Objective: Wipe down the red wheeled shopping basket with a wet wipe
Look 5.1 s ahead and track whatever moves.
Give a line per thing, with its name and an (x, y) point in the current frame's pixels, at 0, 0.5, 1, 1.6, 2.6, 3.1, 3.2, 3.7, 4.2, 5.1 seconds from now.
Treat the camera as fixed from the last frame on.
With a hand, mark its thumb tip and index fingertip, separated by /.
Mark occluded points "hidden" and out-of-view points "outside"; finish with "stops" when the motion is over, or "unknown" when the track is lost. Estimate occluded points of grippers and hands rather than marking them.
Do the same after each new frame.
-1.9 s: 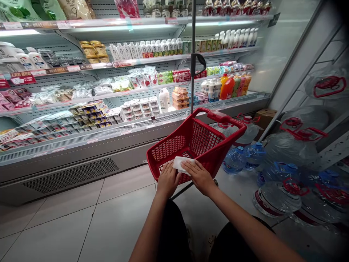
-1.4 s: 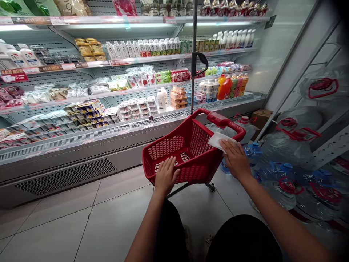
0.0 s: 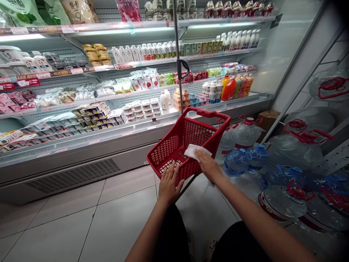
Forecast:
red wheeled shopping basket: (188, 147) (189, 148) (191, 147) (200, 146) (205, 153) (213, 155) (212, 155) stops
white wet wipe: (196, 152) (199, 152) (198, 175) (216, 177) (235, 182) (253, 173) (235, 168) (213, 163) (230, 167) (255, 178)
left hand: (182, 180)/(180, 164) (182, 183)/(181, 166) (194, 181)/(191, 166) (202, 179)/(203, 171) (217, 181)/(222, 165) (200, 162)/(202, 153) (205, 165)/(206, 153) (207, 168)/(209, 152) (204, 171)/(206, 157) (194, 161)/(198, 146)
right hand: (201, 161)/(194, 151) (204, 161)/(197, 152) (206, 186)/(198, 173) (219, 192)/(215, 177) (233, 196)/(231, 180) (249, 183)/(249, 168) (233, 178)/(232, 164) (206, 172)/(202, 159) (224, 175)/(223, 162) (263, 187)/(251, 175)

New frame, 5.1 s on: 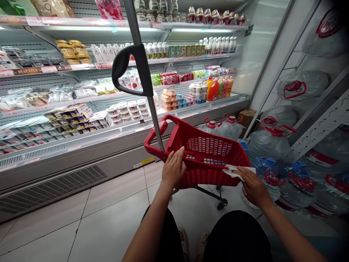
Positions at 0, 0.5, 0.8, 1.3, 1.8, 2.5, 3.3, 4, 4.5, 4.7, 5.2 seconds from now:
red wheeled shopping basket: (196, 154) (189, 150) (184, 149) (181, 146) (183, 147) (182, 145) (183, 148) (186, 146) (188, 147) (189, 148) (189, 155)
white wet wipe: (238, 172) (207, 167) (195, 165) (205, 177) (213, 173) (201, 175) (194, 176) (188, 174) (196, 158) (189, 162) (214, 147)
left hand: (182, 162)/(185, 146) (193, 170)/(194, 157) (185, 169)/(187, 155) (191, 169)/(193, 159) (191, 172)/(195, 166) (191, 168)/(190, 157) (182, 175)/(181, 162) (181, 177)/(182, 164) (176, 176)/(178, 165) (171, 171)/(168, 163) (168, 175)/(164, 164)
right hand: (244, 180)/(234, 170) (209, 173)/(199, 165) (201, 169)/(192, 165) (215, 186)/(203, 179) (219, 181)/(210, 175) (203, 187)/(194, 174) (199, 189)/(188, 180) (190, 187)/(182, 176) (197, 166)/(190, 159) (191, 172)/(183, 163) (214, 158)/(209, 147)

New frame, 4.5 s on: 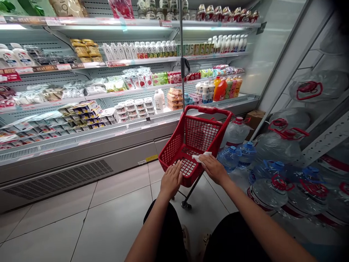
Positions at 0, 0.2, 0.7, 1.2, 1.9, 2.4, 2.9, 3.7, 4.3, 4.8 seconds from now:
red wheeled shopping basket: (194, 146) (194, 146) (194, 153) (193, 155) (190, 153) (188, 152) (185, 151) (179, 151) (177, 150) (179, 154)
white wet wipe: (201, 156) (194, 160) (221, 146) (206, 157) (203, 154) (202, 155) (213, 142) (207, 145) (218, 144) (227, 151)
left hand: (181, 173)/(183, 163) (176, 168)/(173, 160) (173, 172)/(169, 161) (195, 175)/(196, 162) (197, 173)/(194, 157) (198, 171)/(195, 157) (199, 169)/(194, 155) (184, 159)/(184, 150) (201, 158)/(200, 147) (197, 160)/(203, 156)
right hand: (202, 165)/(195, 158) (196, 170)/(188, 161) (220, 157)/(215, 146) (209, 170)/(200, 160) (207, 166)/(198, 156) (206, 165)/(199, 156) (213, 154)/(208, 143) (208, 154)/(200, 145) (219, 152)/(211, 143) (231, 160)/(224, 147)

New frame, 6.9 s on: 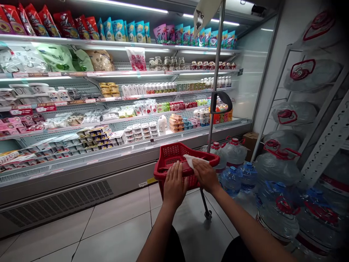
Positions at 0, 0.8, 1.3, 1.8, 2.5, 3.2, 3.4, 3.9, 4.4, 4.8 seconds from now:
red wheeled shopping basket: (183, 167) (181, 167) (179, 167) (177, 168) (175, 167) (177, 170) (176, 169) (180, 168) (183, 167) (186, 170)
white wet wipe: (193, 161) (200, 162) (184, 165) (208, 161) (195, 170) (200, 179) (196, 182) (199, 168) (182, 159) (185, 178)
left hand: (185, 179)/(184, 163) (179, 181)/(181, 165) (179, 182)/(179, 166) (174, 183)/(176, 168) (178, 176)/(181, 165) (178, 178)/(183, 171) (181, 178)/(183, 174) (185, 179)/(188, 180) (168, 173)/(173, 176) (171, 174)/(171, 163)
right hand: (196, 170)/(190, 161) (202, 169)/(199, 155) (181, 172)/(175, 162) (211, 166)/(207, 159) (198, 178)/(195, 167) (206, 187)/(200, 175) (200, 188)/(196, 176) (200, 177)/(199, 165) (185, 163)/(181, 155) (195, 184)/(187, 174)

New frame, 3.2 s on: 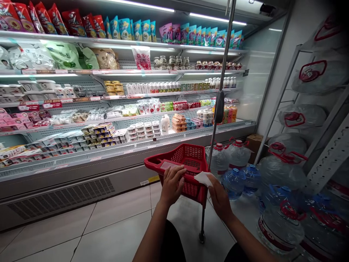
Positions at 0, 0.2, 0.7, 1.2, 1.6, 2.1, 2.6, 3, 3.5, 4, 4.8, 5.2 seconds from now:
red wheeled shopping basket: (181, 169) (180, 168) (184, 167) (186, 166) (190, 169) (193, 173) (193, 177) (191, 177) (188, 173) (188, 172) (191, 171) (191, 171)
white wet wipe: (204, 178) (199, 182) (202, 167) (186, 158) (189, 178) (186, 179) (205, 182) (189, 183) (194, 178) (212, 178) (223, 181) (211, 180)
left hand: (182, 177)/(187, 170) (185, 177)/(187, 173) (189, 178)/(191, 179) (171, 172)/(176, 175) (175, 172)/(175, 162) (169, 173)/(166, 159) (181, 184)/(180, 171) (177, 183)/(176, 169) (184, 185)/(181, 172) (183, 182)/(181, 169) (189, 182)/(186, 170) (184, 184)/(184, 170)
right hand: (210, 187)/(204, 175) (204, 188)/(200, 176) (204, 176)/(203, 165) (188, 162)/(184, 154) (198, 184)/(190, 173) (175, 187)/(174, 174) (200, 187)/(194, 178) (187, 193)/(179, 182) (189, 185)/(187, 172) (204, 179)/(201, 169) (214, 183)/(212, 171) (206, 184)/(202, 172)

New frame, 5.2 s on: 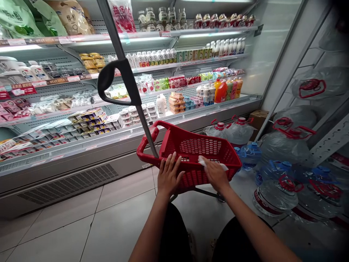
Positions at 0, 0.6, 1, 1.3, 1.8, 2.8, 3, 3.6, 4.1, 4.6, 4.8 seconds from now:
red wheeled shopping basket: (190, 156) (189, 154) (184, 152) (182, 153) (182, 152) (188, 152) (187, 154) (184, 154) (183, 152) stops
white wet wipe: (211, 164) (203, 165) (214, 167) (200, 171) (192, 181) (206, 184) (213, 174) (197, 181) (193, 180) (187, 177) (187, 176)
left hand: (182, 171)/(182, 157) (192, 172)/(189, 158) (184, 165)/(181, 153) (189, 172)/(188, 159) (187, 170)/(186, 159) (193, 179)/(189, 163) (182, 177)/(183, 163) (182, 180)/(179, 166) (194, 187)/(186, 169) (189, 186)/(181, 168) (188, 188)/(181, 170)
right hand: (206, 168)/(201, 157) (196, 169)/(192, 158) (216, 174)/(213, 165) (191, 172)/(188, 163) (196, 192)/(191, 177) (205, 191)/(199, 181) (213, 182)/(209, 173) (198, 189)/(190, 180) (190, 190)/(183, 180) (192, 187)/(185, 177) (192, 184)/(185, 177)

